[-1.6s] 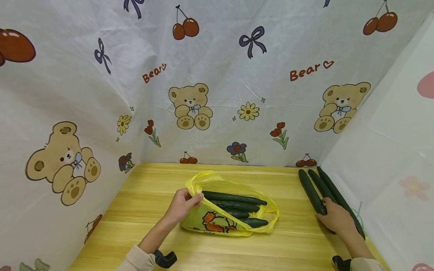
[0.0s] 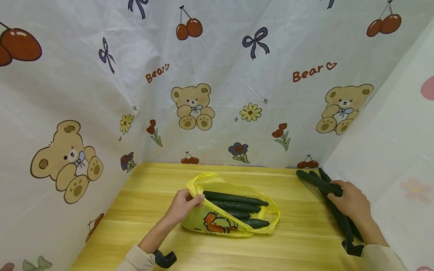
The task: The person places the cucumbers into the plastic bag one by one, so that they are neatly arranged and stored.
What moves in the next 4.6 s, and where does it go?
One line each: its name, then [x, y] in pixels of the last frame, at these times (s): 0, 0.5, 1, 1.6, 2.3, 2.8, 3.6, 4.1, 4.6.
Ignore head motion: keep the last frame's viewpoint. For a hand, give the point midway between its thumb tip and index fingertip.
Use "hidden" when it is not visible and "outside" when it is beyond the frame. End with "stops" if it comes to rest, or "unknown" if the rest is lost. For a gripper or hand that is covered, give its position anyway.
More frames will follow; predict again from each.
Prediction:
dark green cucumber: [319, 183] [321, 182] [323, 184] [320, 185] [308, 187] [306, 191] [283, 194] [260, 190] [238, 189]
right hand: [334, 189] [337, 186] [339, 188] [336, 188] [326, 190] [324, 193] [302, 194] [278, 190] [255, 188]

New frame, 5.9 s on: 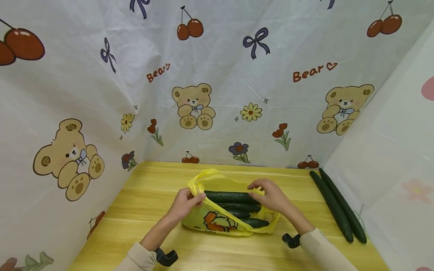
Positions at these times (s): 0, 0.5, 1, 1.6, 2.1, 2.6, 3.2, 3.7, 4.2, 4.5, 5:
dark green cucumber: [334, 205] [334, 205] [334, 205] [327, 203] [326, 203] [329, 205] [331, 196] [331, 183] [332, 180] stops
right hand: [252, 193] [278, 198] [320, 208] [342, 220] [345, 220] [342, 221] [347, 211] [355, 191] [359, 189] stops

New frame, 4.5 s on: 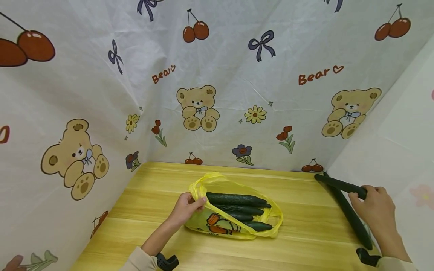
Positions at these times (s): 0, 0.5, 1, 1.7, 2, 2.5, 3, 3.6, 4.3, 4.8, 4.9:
dark green cucumber: [342, 185] [342, 186] [339, 188] [332, 188] [328, 188] [321, 190] [312, 191] [300, 194] [281, 199] [260, 199] [256, 199]
right hand: [364, 193] [366, 194] [365, 194] [355, 196] [351, 197] [346, 196] [342, 196] [331, 197] [311, 199] [291, 196] [286, 195]

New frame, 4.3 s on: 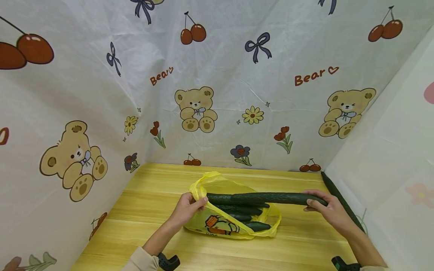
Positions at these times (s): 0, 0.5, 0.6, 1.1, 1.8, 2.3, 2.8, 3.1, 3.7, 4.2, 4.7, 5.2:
dark green cucumber: [279, 198] [258, 199] [254, 198] [238, 199] [227, 199] [229, 204] [230, 209] stops
right hand: [309, 198] [288, 196] [284, 195] [264, 194] [245, 195] [248, 203] [258, 207] [271, 206] [337, 204] [354, 216] stops

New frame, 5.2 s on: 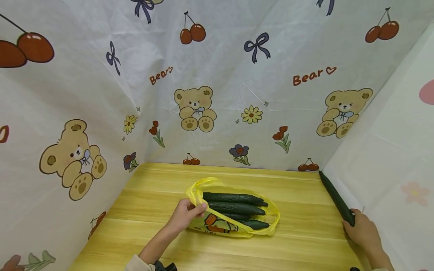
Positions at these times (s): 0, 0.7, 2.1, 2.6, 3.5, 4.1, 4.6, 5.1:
dark green cucumber: [342, 207] [342, 204] [338, 183] [343, 182] [343, 186] [332, 189] [320, 193] [313, 193]
right hand: [353, 217] [352, 213] [357, 191] [362, 188] [359, 190] [348, 194] [340, 198] [334, 197]

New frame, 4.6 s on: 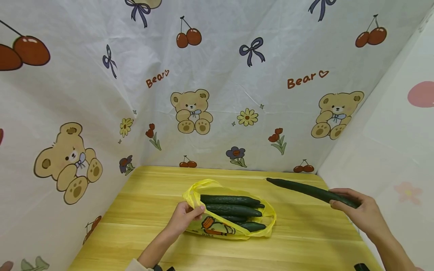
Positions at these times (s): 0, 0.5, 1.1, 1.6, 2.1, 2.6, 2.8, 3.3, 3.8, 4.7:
dark green cucumber: [313, 191] [306, 191] [291, 196] [272, 204] [250, 210] [237, 208] [232, 209] [229, 208] [230, 213] [237, 218]
right hand: [335, 197] [328, 197] [316, 201] [299, 206] [276, 209] [257, 206] [248, 208] [241, 206] [241, 212] [253, 206]

